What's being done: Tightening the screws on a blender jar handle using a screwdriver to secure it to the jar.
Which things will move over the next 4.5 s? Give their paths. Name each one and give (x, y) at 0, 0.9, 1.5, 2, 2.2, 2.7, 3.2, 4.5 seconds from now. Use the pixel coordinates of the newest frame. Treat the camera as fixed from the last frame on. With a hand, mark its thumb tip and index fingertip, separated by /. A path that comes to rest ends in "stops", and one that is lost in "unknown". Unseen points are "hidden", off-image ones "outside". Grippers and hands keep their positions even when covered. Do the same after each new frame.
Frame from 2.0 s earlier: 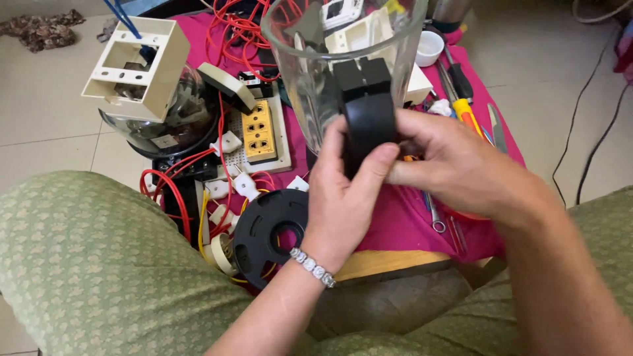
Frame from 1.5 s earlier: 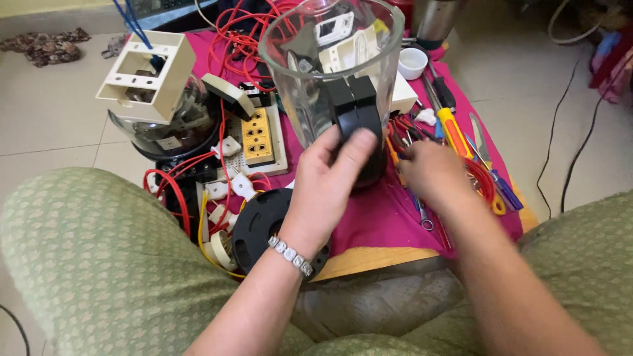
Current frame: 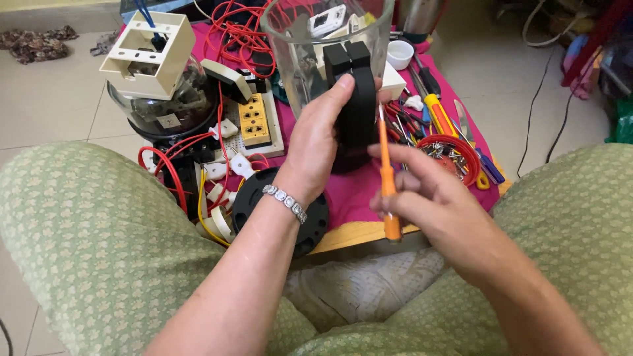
slim orange screwdriver: (388, 176) (396, 187) (351, 187) (352, 187) (332, 186) (413, 152) (409, 92) (407, 117)
left hand: (341, 82)/(378, 85) (328, 84)/(379, 92) (346, 91)/(382, 92) (339, 92)/(378, 96) (359, 107)/(377, 100) (358, 107)/(371, 107) (361, 124)/(368, 118) (364, 126)/(359, 113)
right hand: (386, 201)/(368, 155) (383, 164)/(358, 168) (345, 167)/(330, 167) (346, 171)/(330, 177) (323, 171)/(318, 173) (400, 166)/(381, 147) (363, 94)/(367, 92) (373, 109)/(372, 101)

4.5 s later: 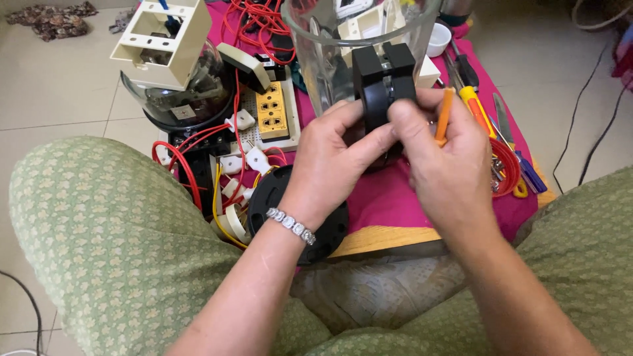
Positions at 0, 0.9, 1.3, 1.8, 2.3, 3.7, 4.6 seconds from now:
slim orange screwdriver: (443, 124) (428, 160) (416, 172) (426, 167) (427, 162) (438, 103) (444, 144)
black plastic handle half with wired switch: (373, 99) (368, 105) (368, 105) (369, 105) (372, 107) (370, 110) (365, 109)
black plastic handle cover half: (404, 91) (402, 104) (403, 103) (403, 101) (408, 103) (405, 104) (415, 182)
left hand: (391, 133)/(386, 116) (380, 154)/(379, 116) (383, 152)/(382, 118) (385, 152)/(382, 119) (391, 153)/(383, 125) (384, 155)/(378, 133) (386, 152)/(382, 127)
right hand: (404, 113)/(402, 103) (391, 167)/(389, 146) (393, 165)/(395, 135) (398, 166)/(399, 130) (400, 163)/(404, 132) (418, 105)/(410, 138) (414, 150)/(412, 164)

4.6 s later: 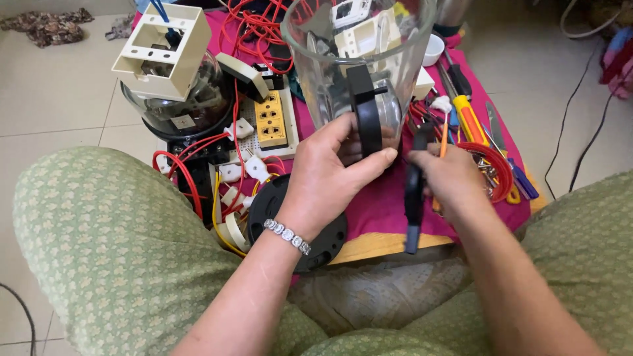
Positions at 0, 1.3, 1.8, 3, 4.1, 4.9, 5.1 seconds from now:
slim orange screwdriver: (443, 148) (467, 84) (421, 86) (408, 81) (427, 70) (457, 79) (453, 88)
black plastic handle half with wired switch: (367, 116) (337, 114) (329, 114) (323, 111) (330, 104) (337, 107) (338, 110)
left hand: (388, 157)/(384, 133) (356, 157)/(360, 129) (337, 156)/(351, 125) (326, 146)/(338, 117) (338, 128)/(350, 117) (350, 130)/(351, 125) (351, 132)/(352, 126)
right hand: (414, 155)/(411, 168) (416, 82)/(410, 74) (372, 89)/(366, 75) (364, 92)/(370, 79) (381, 75)/(376, 45) (400, 71)/(401, 48) (404, 73)/(410, 53)

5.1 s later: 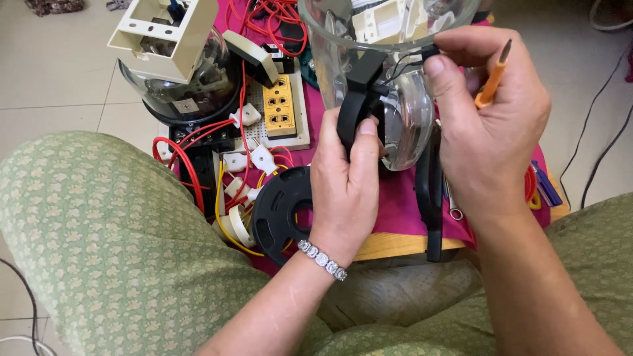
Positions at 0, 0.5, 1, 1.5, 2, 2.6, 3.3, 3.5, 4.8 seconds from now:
slim orange screwdriver: (491, 85) (482, 81) (491, 73) (498, 73) (482, 74) (471, 67) (421, 76) (408, 84) (388, 99)
black plastic handle half with wired switch: (354, 104) (358, 104) (360, 107) (354, 105) (355, 108) (340, 109) (333, 108) (330, 105) (326, 97)
left hand: (368, 130)/(368, 123) (373, 133)/(372, 121) (373, 133)/(371, 126) (369, 132)/(372, 124) (363, 134)/(370, 131) (336, 127)/(352, 131) (330, 126)/(349, 132) (325, 123)/(343, 129) (325, 109)/(340, 126)
right hand: (433, 65)/(443, 42) (422, 65)/(432, 41) (427, 64)/(441, 40) (425, 63)/(438, 42) (407, 66)/(411, 48) (405, 78)/(403, 59) (375, 86)/(377, 67) (372, 82)/(378, 71) (372, 92)/(363, 69)

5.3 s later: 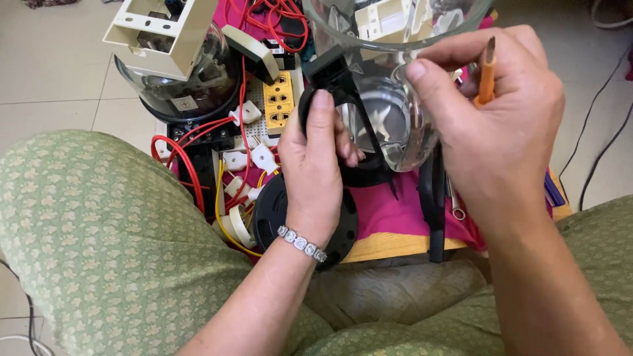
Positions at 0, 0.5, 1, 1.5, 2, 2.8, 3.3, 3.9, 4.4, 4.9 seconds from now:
clear glass blender jar: (388, 64) (388, 64) (388, 64) (388, 64) (388, 64) (388, 64) (393, 65) (386, 79) (384, 80) (388, 72)
slim orange screwdriver: (487, 84) (386, 142) (343, 161) (345, 159) (343, 168) (532, 109) (508, 137) (510, 132) (510, 124) (515, 121)
black plastic handle half with wired switch: (329, 91) (320, 94) (316, 91) (317, 89) (307, 87) (376, 100) (405, 103) (414, 115) (411, 116) (403, 109)
left hand: (318, 102)/(338, 127) (307, 104)/(329, 128) (306, 102)/(324, 128) (305, 101)/(323, 122) (292, 98)/(312, 131) (388, 110)/(389, 121) (432, 119)/(423, 114) (454, 137)/(441, 122) (456, 142)/(440, 129) (436, 133)/(435, 127)
right hand: (418, 70)/(427, 62) (375, 130)/(369, 80) (343, 163)/(346, 96) (338, 160)/(344, 98) (336, 173)/(335, 105) (475, 98)/(465, 85) (463, 103)/(442, 121) (452, 120)/(431, 116) (455, 112)/(428, 119) (463, 108)/(442, 109)

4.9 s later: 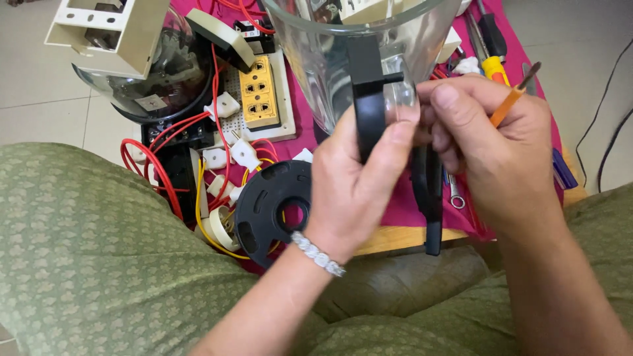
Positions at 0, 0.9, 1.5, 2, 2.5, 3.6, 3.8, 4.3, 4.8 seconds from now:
clear glass blender jar: (360, 54) (356, 66) (366, 75) (357, 62) (367, 45) (364, 52) stops
slim orange screwdriver: (505, 107) (487, 99) (509, 111) (446, 85) (456, 79) (472, 94) (470, 96) (467, 96) (474, 91)
black plastic handle half with wired switch: (368, 101) (378, 111) (390, 131) (388, 85) (380, 83) (371, 101) (352, 104) (319, 100) (280, 82)
left hand: (406, 129)/(408, 120) (421, 141)/(418, 122) (431, 167)/(419, 152) (420, 139)/(404, 135) (427, 132)/(410, 99) (418, 141)/(398, 105) (400, 138)/(385, 107) (353, 133)/(362, 119) (284, 96)/(293, 82)
right hand: (443, 94)/(420, 96) (426, 103)/(410, 83) (425, 114)/(445, 75) (373, 119)/(421, 106) (384, 99)/(391, 89) (407, 104)/(388, 84) (401, 101)/(377, 80) (401, 100)/(375, 83) (400, 95)/(393, 74)

